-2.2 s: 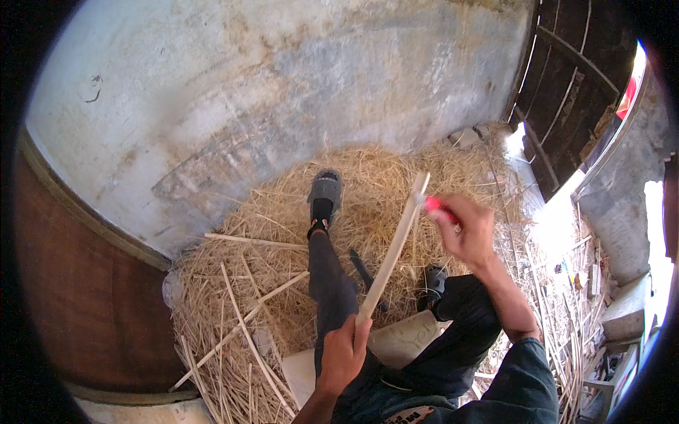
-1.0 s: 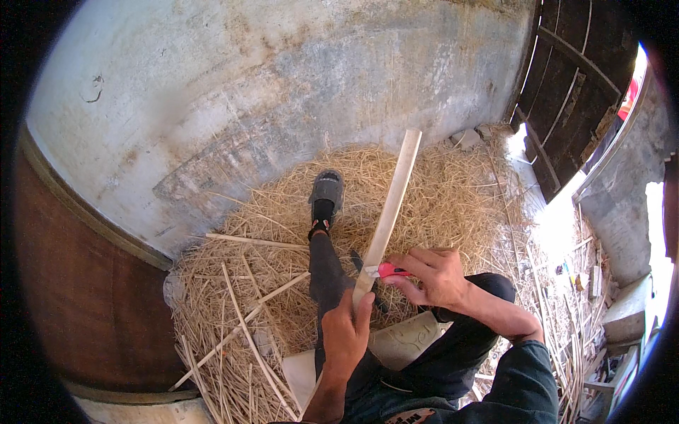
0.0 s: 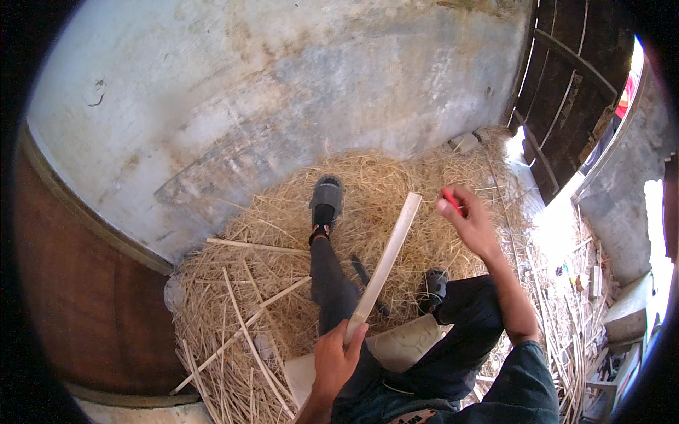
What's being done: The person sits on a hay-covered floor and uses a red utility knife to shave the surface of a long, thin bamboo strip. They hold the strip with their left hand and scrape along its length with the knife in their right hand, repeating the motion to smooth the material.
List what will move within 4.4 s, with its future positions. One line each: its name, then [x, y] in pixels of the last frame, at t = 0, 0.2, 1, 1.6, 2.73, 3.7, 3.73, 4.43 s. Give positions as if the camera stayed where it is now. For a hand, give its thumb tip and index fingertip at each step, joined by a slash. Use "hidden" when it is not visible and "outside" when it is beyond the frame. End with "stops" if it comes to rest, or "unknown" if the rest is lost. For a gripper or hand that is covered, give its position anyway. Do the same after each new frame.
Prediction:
long thin bamboo strip: [372, 289] [388, 281] [396, 269] [385, 248] [362, 279] [382, 271] [383, 274] [367, 289]
red utility knife: [452, 201] [446, 209] [451, 210] [405, 267] [434, 234] [425, 237] [429, 233] [459, 199]
left hand: [365, 326]/[356, 330] [379, 320]/[372, 319] [387, 297]/[394, 303] [378, 283]/[383, 294] [357, 313]/[363, 325] [374, 310]/[376, 318] [374, 314]/[376, 322] [358, 318]/[364, 333]
right hand: [434, 204]/[438, 197] [420, 214]/[419, 214] [432, 210]/[427, 213] [397, 278]/[400, 259] [424, 236]/[426, 223] [414, 243]/[420, 230] [419, 237]/[425, 224] [445, 200]/[443, 190]

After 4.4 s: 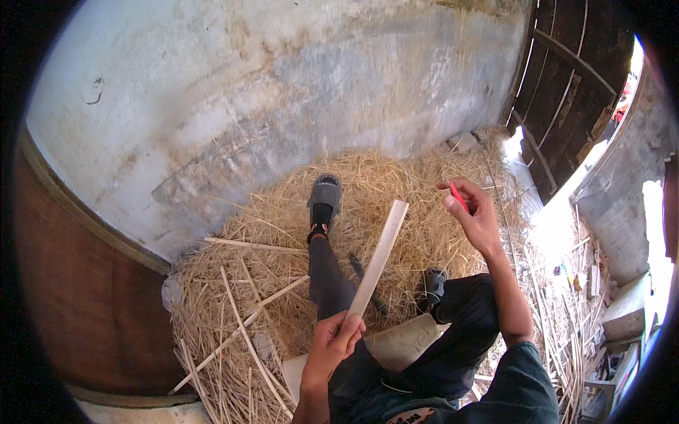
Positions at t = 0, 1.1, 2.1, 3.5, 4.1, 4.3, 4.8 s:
long thin bamboo strip: [366, 287] [388, 261] [379, 272] [383, 274] [382, 317] [365, 300] [391, 283]
red utility knife: [458, 197] [422, 262] [429, 259] [403, 286] [472, 193] [461, 205] [450, 221]
left hand: [357, 316]/[363, 331] [377, 300]/[382, 290] [370, 308]/[374, 301] [379, 305]/[375, 299] [370, 341]/[368, 335] [363, 326]/[356, 318] [384, 316]/[373, 299]
right hand: [444, 198]/[442, 188] [412, 271]/[416, 252] [420, 261]/[423, 247] [396, 293]/[397, 277] [460, 193]/[466, 186] [448, 205]/[449, 191] [430, 220]/[417, 225]

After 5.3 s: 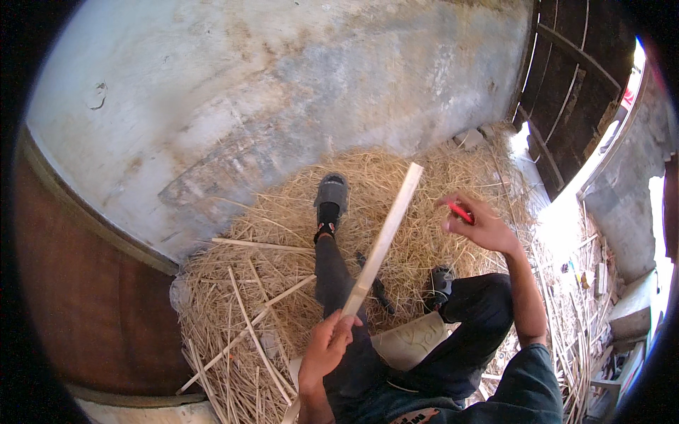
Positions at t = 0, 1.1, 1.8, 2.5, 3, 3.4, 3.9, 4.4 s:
long thin bamboo strip: [369, 272] [407, 263] [410, 264] [389, 277] [406, 269] [406, 265] [403, 275] [395, 313]
red utility knife: [460, 213] [418, 286] [425, 277] [463, 249] [422, 289] [420, 292] [437, 273] [508, 200]
left hand: [350, 318]/[358, 324] [380, 314]/[389, 309] [383, 318]/[386, 317] [370, 327]/[377, 320] [379, 315]/[379, 298] [383, 311]/[379, 295] [379, 319]/[378, 305] [375, 342]/[375, 329]
right hand: [452, 226]/[449, 204] [410, 296]/[414, 274] [417, 289]/[422, 266] [450, 252]/[455, 240] [410, 299]/[416, 279] [410, 302]/[415, 281] [427, 280]/[434, 262] [498, 200]/[500, 194]

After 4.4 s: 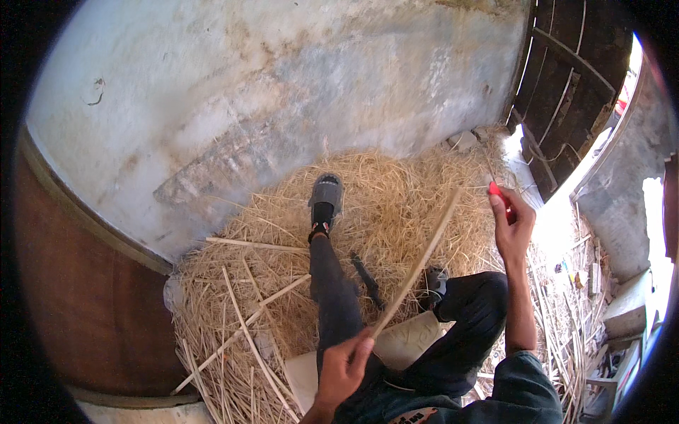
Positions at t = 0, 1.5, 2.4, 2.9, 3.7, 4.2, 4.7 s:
long thin bamboo strip: [389, 311] [390, 300] [388, 281] [409, 281] [421, 278] [405, 272] [406, 266]
red utility knife: [501, 199] [454, 230] [459, 216] [466, 217] [478, 216] [468, 235] [423, 292]
left hand: [370, 339]/[370, 327] [365, 337]/[373, 326] [353, 323]/[380, 334] [377, 315]/[396, 306] [388, 311]/[399, 299] [383, 311]/[387, 297] [392, 309]/[385, 293]
right hand: [491, 199]/[493, 193] [441, 234]/[445, 221] [439, 222]/[432, 214] [436, 225]/[427, 223] [455, 223]/[441, 220] [461, 250]/[451, 231] [413, 302]/[418, 277]

